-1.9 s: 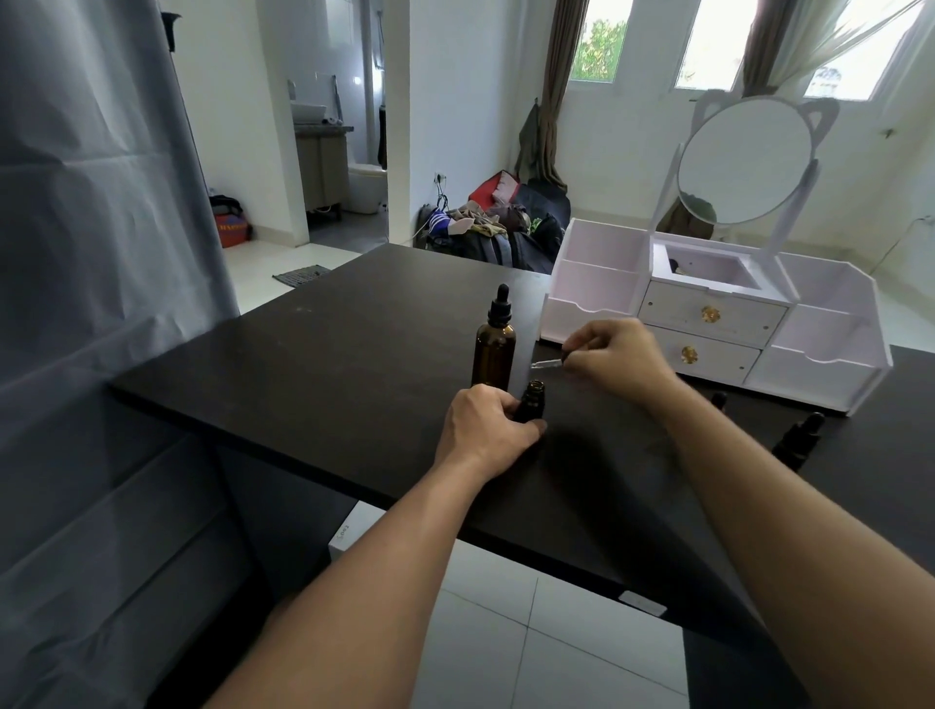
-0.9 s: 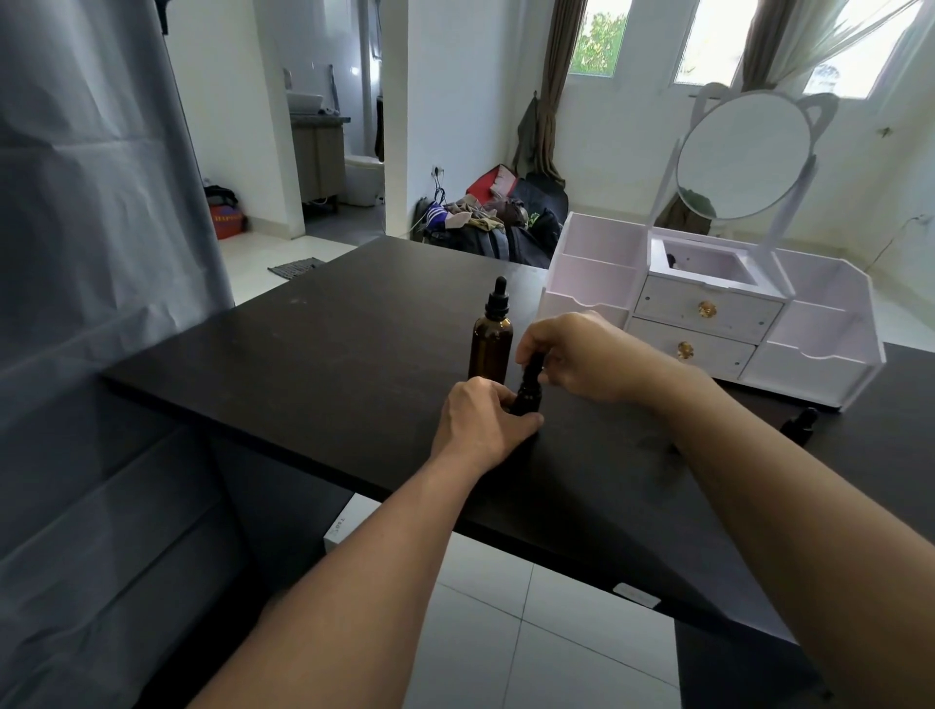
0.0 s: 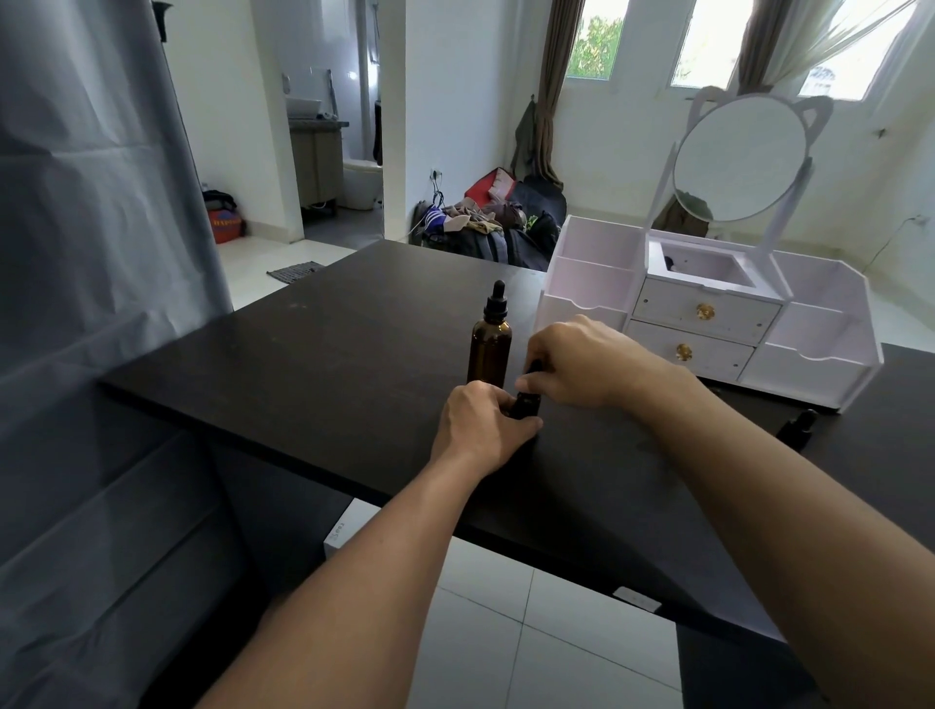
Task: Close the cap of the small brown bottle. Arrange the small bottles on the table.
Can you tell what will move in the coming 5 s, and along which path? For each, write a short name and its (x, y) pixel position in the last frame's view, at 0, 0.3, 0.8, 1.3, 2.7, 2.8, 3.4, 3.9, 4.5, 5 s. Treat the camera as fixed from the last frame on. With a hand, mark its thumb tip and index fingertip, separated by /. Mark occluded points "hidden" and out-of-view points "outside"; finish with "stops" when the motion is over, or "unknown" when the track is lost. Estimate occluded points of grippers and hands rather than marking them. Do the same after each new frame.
small brown bottle: (524, 408) (524, 406) (525, 406) (524, 406) (537, 400) (546, 398) (575, 383) stops
small black dropper cap: (532, 377) (531, 380) (532, 375) (531, 377) (543, 372) (553, 370) (582, 356) stops
left hand: (537, 417)/(523, 409) (538, 416)/(524, 409) (539, 413)/(523, 404) (538, 414)/(521, 406) (553, 408)/(530, 411) (561, 406)/(534, 408) (589, 390)/(561, 395) (595, 394)/(557, 398) (689, 453)/(666, 413) (690, 440)/(674, 420)
right hand: (517, 378)/(525, 370) (519, 372)/(526, 367) (536, 377)/(518, 367) (532, 379)/(517, 368) (580, 467)/(581, 416) (584, 470)/(584, 419) (617, 501)/(604, 440) (694, 499)/(692, 460) (723, 507)/(720, 456) (717, 505)/(713, 456)

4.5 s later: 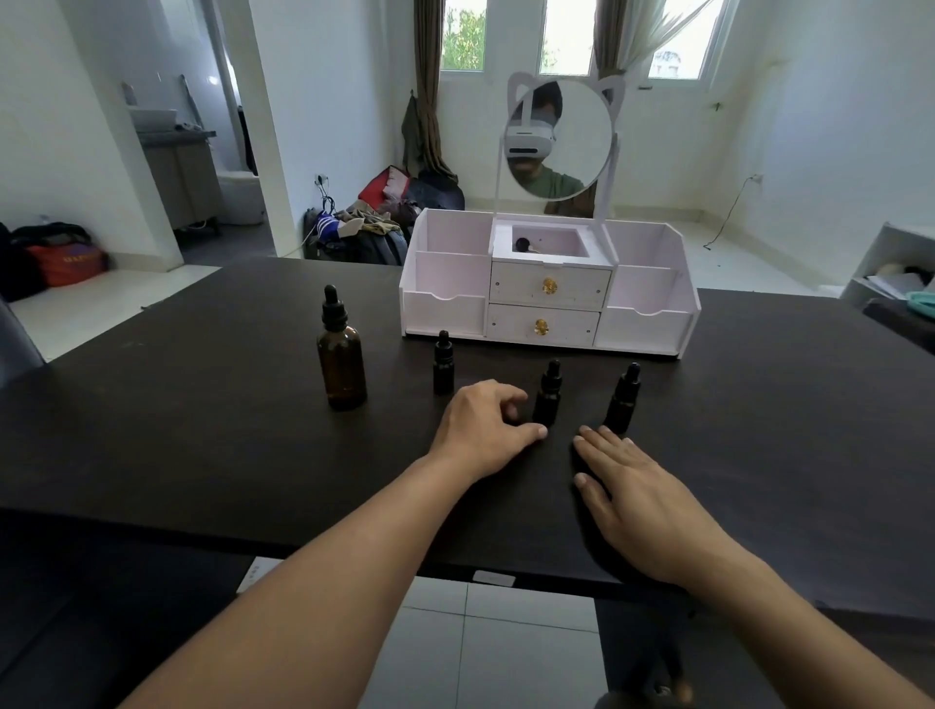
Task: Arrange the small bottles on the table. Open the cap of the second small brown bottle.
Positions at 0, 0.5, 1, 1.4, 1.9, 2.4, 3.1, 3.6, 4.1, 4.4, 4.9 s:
small brown bottle: (545, 408) (536, 405) (445, 418) (374, 422) (362, 415) stops
small black dropper cap: (552, 377) (541, 375) (446, 388) (374, 391) (362, 385) (353, 383) (354, 388) (356, 380) (353, 385) (359, 381) (409, 343)
left hand: (545, 422)/(524, 388) (545, 410)/(531, 393) (458, 425)/(443, 411) (388, 429)/(372, 412) (387, 424)/(364, 413) (384, 423)/(363, 412) (384, 422)/(372, 413) (384, 420)/(373, 417) (385, 421)/(374, 421) (385, 422)/(374, 419) (384, 420)/(366, 414)
right hand: (573, 467)/(571, 419) (568, 467)/(566, 420) (486, 444)/(485, 398) (431, 445)/(427, 400) (406, 413)/(391, 377) (342, 391)/(363, 388) (336, 388)/(355, 381) (341, 381)/(352, 374) (373, 386)/(337, 378) (349, 386)/(348, 377) (407, 347)/(395, 337)

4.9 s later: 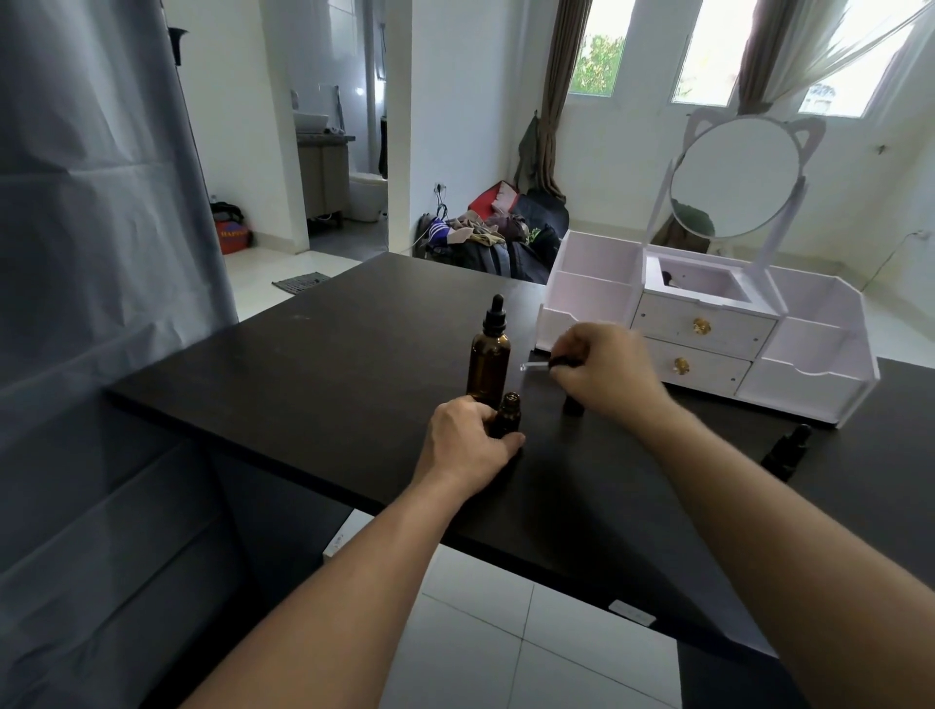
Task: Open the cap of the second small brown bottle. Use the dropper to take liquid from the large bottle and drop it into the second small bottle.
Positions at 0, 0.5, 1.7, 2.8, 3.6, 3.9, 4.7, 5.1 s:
small black dropper cap: (562, 363) (538, 406) (528, 411) stops
large black-capped glass dropper: (495, 317) (495, 317) (494, 320) (518, 244) (528, 314) (526, 322) (538, 254) (509, 246)
right hand: (558, 366)/(548, 354) (523, 410)/(525, 395) (489, 288)/(485, 298) (520, 210)/(507, 225) (527, 283)/(515, 290) (524, 291)/(511, 298) (541, 221)/(525, 228) (508, 213)/(498, 224)

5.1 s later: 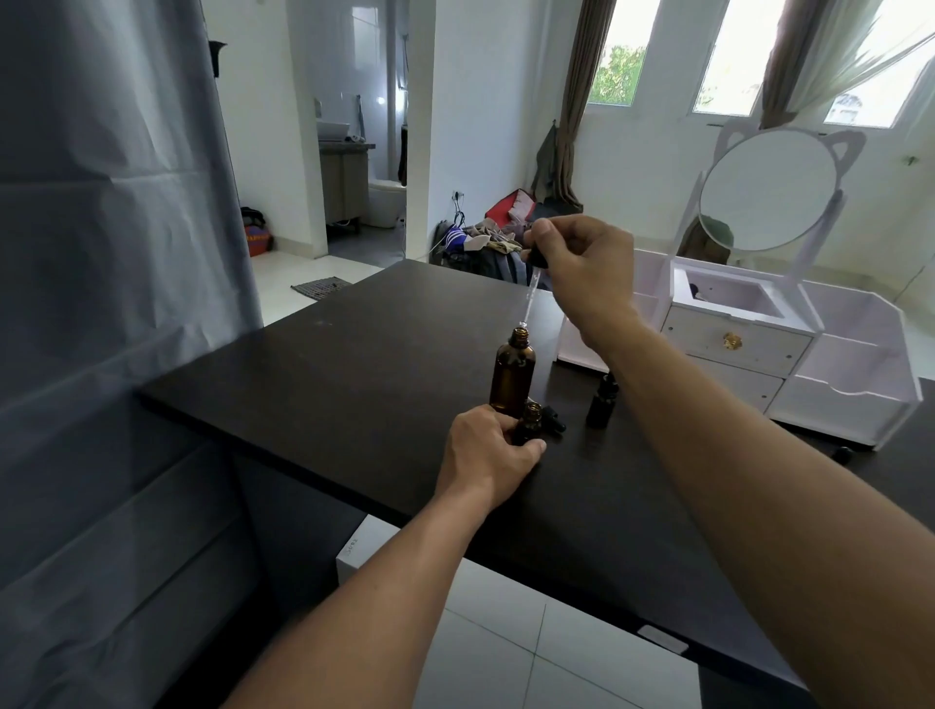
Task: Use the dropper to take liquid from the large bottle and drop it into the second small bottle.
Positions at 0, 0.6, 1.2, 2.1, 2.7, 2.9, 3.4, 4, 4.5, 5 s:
large black-capped glass dropper: (539, 256) (529, 301) (524, 311) (578, 238) (555, 320) (556, 323) (558, 320) (556, 243) (528, 309) (526, 314)
right hand: (538, 223)/(528, 233) (528, 276)/(515, 284) (522, 285)/(511, 293) (583, 203)/(569, 212) (554, 291)/(543, 299) (555, 296)/(542, 303) (558, 291)/(545, 301) (560, 211)/(546, 221) (535, 285)/(515, 290) (531, 292)/(514, 297)

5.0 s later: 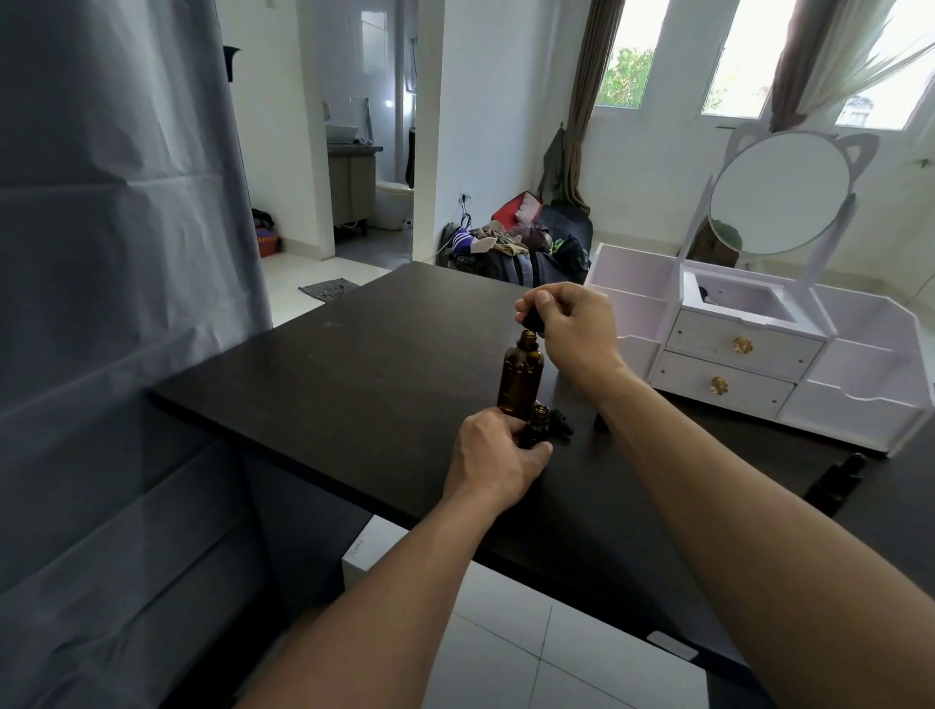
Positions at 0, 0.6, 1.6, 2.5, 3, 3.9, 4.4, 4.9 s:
large black-capped glass dropper: (535, 317) (535, 309) (564, 315) (562, 335) (564, 333) (555, 259) (537, 311) (533, 317)
right hand: (540, 296)/(523, 300) (537, 283)/(524, 289) (556, 281)/(553, 291) (559, 307)/(552, 316) (558, 303)/(552, 310) (551, 226)/(545, 233) (534, 285)/(522, 292) (532, 291)/(522, 298)

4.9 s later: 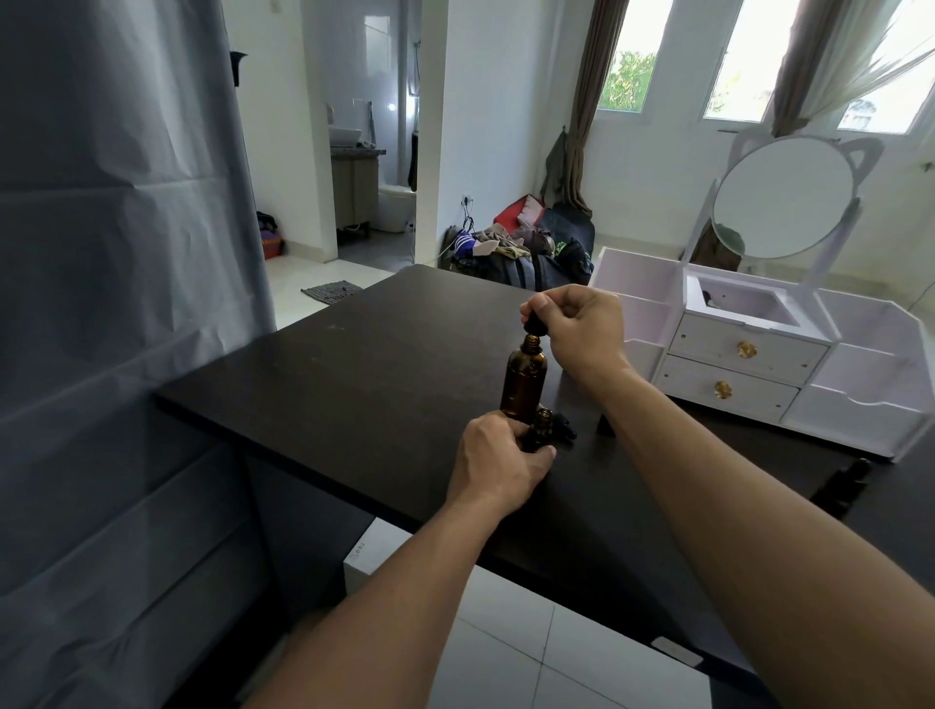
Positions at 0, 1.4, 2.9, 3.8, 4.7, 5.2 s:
large black-capped glass dropper: (536, 322) (574, 325) (582, 294) (563, 264) (543, 311) (582, 250)
right hand: (535, 295)/(525, 303) (569, 294)/(563, 299) (582, 263)/(574, 267) (563, 230)/(552, 237) (542, 284)/(533, 289) (586, 211)/(577, 220)

